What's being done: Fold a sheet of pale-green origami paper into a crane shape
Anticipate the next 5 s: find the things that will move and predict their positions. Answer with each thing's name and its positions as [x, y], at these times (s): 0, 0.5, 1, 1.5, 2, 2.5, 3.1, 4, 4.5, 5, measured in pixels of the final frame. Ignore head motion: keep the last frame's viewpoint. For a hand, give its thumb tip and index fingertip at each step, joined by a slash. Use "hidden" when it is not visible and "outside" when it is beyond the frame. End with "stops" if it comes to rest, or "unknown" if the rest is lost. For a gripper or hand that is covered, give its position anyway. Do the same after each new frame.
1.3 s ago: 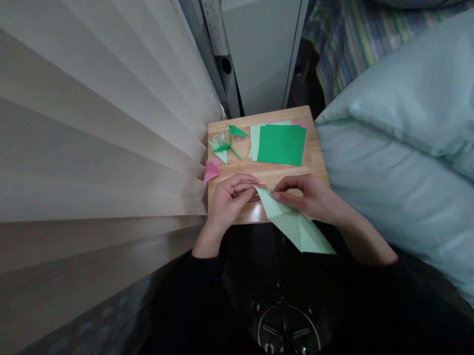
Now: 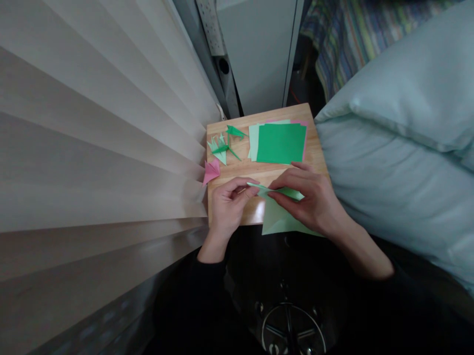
pale-green creased origami sheet: [281, 213] [281, 217] [280, 218] [281, 219] [280, 218] [281, 221] [281, 222] [297, 247] [293, 228] [287, 222]
left hand: [261, 188]/[257, 184] [266, 191]/[260, 191] [268, 195]/[263, 193] [268, 194]/[263, 193] [265, 195]/[262, 193] [262, 193]/[258, 194] [270, 194]/[264, 192] [272, 209]/[267, 214] [260, 195]/[254, 188] [270, 190]/[265, 197]
right hand: [270, 193]/[270, 194] [267, 193]/[266, 197] [267, 197]/[266, 200] [267, 196]/[265, 198] [267, 196]/[266, 201] [265, 199]/[268, 205] [268, 196]/[269, 202] [288, 190]/[283, 228] [264, 211]/[277, 213] [262, 200]/[272, 209]

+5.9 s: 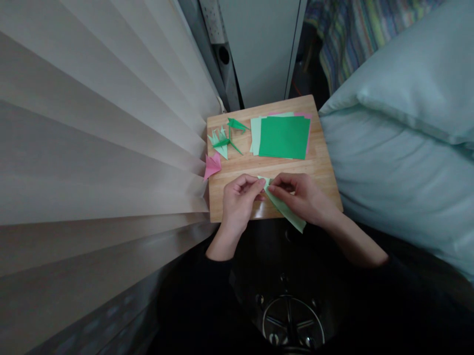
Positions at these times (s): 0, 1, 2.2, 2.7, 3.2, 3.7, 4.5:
left hand: [269, 179]/[263, 187] [269, 178]/[265, 184] [258, 170]/[250, 177] [276, 191]/[270, 196] [276, 190]/[268, 201] [276, 187]/[269, 194] [263, 179]/[253, 193]
right hand: [266, 188]/[270, 197] [266, 189]/[269, 193] [262, 194]/[271, 199] [273, 201]/[283, 204] [270, 196]/[280, 203] [270, 198]/[280, 203] [275, 197]/[282, 199]

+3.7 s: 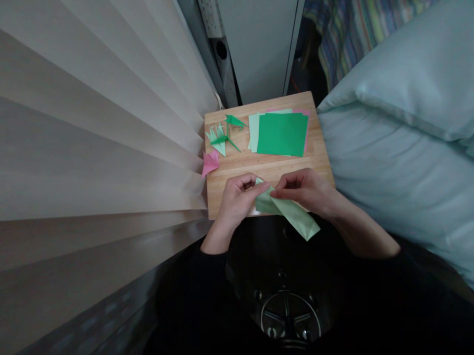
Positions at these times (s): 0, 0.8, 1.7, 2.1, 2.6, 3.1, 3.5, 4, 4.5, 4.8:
pale-green creased origami sheet: [287, 208] [279, 202] [280, 203] [282, 206] [287, 205] [287, 204] [282, 210] [281, 207] [279, 205] [291, 201]
left hand: [274, 184]/[267, 191] [261, 176]/[251, 189] [271, 190]/[263, 192] [273, 191]/[264, 194] [260, 183]/[254, 186] [273, 197]/[271, 184] [275, 187]/[270, 186] [265, 174]/[261, 174] [270, 173]/[265, 174] [286, 172]/[278, 175]
right hand: [268, 194]/[278, 200] [273, 193]/[280, 196] [277, 193]/[284, 198] [272, 196]/[277, 197] [277, 196]/[285, 197] [275, 194]/[279, 195] [271, 189]/[273, 188] [270, 187]/[276, 194] [273, 188]/[274, 192] [280, 184]/[284, 190]

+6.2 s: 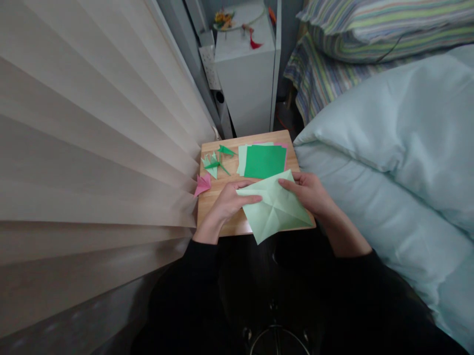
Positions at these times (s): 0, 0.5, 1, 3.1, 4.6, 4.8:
pale-green creased origami sheet: [273, 206] [273, 210] [275, 210] [261, 223] [252, 184] [250, 185]
left hand: [265, 198]/[262, 186] [263, 199]/[262, 188] [265, 204]/[261, 200] unknown

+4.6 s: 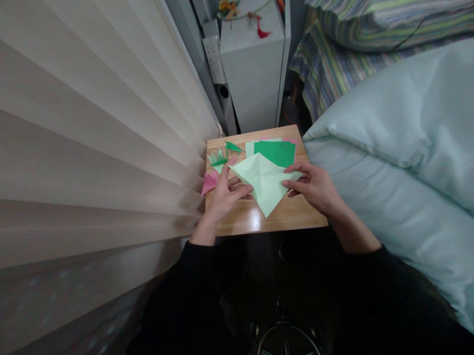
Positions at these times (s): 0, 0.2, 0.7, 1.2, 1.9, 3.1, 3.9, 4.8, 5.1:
pale-green creased origami sheet: [264, 180] [262, 181] [258, 175] [264, 178] [270, 179] [257, 182] [255, 186] [270, 173] [270, 167]
left hand: [255, 186]/[236, 158] [256, 185]/[235, 161] [248, 176]/[246, 170] [238, 171]/[235, 163] [243, 179]/[239, 165] [248, 178]/[242, 178] [241, 177]/[236, 174] [249, 178]/[253, 169] [256, 184]/[251, 174]
right hand: [279, 183]/[286, 174] [276, 185]/[283, 174] [275, 186]/[279, 177] [283, 181]/[288, 171] [287, 174]/[295, 172] [273, 185]/[281, 181] [272, 184]/[280, 184] [268, 190]/[267, 180] [269, 184]/[272, 170]

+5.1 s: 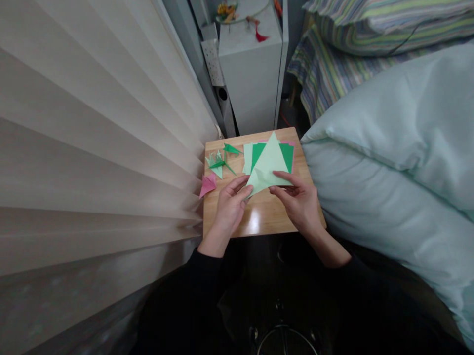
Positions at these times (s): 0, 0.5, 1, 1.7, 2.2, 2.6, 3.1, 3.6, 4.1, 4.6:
pale-green creased origami sheet: [268, 170] [273, 174] [266, 176] [260, 184] [259, 184] [254, 201] [271, 207] [270, 206] [268, 210] [268, 216]
left hand: [254, 187]/[250, 177] [257, 185]/[256, 179] [253, 188]/[253, 177] [236, 186]/[246, 177] [244, 184]/[236, 177] [244, 184]/[235, 179] [261, 192]/[253, 179] [258, 192]/[252, 190] [261, 192]/[256, 191] [257, 188]/[255, 189]
right hand: [267, 187]/[271, 173] [270, 185]/[273, 177] [264, 193]/[265, 184] [275, 185]/[283, 164] [275, 184]/[282, 177] [268, 189]/[270, 186] [261, 198]/[265, 201] [262, 199]/[265, 202] [262, 198]/[266, 202] [259, 199]/[263, 205]

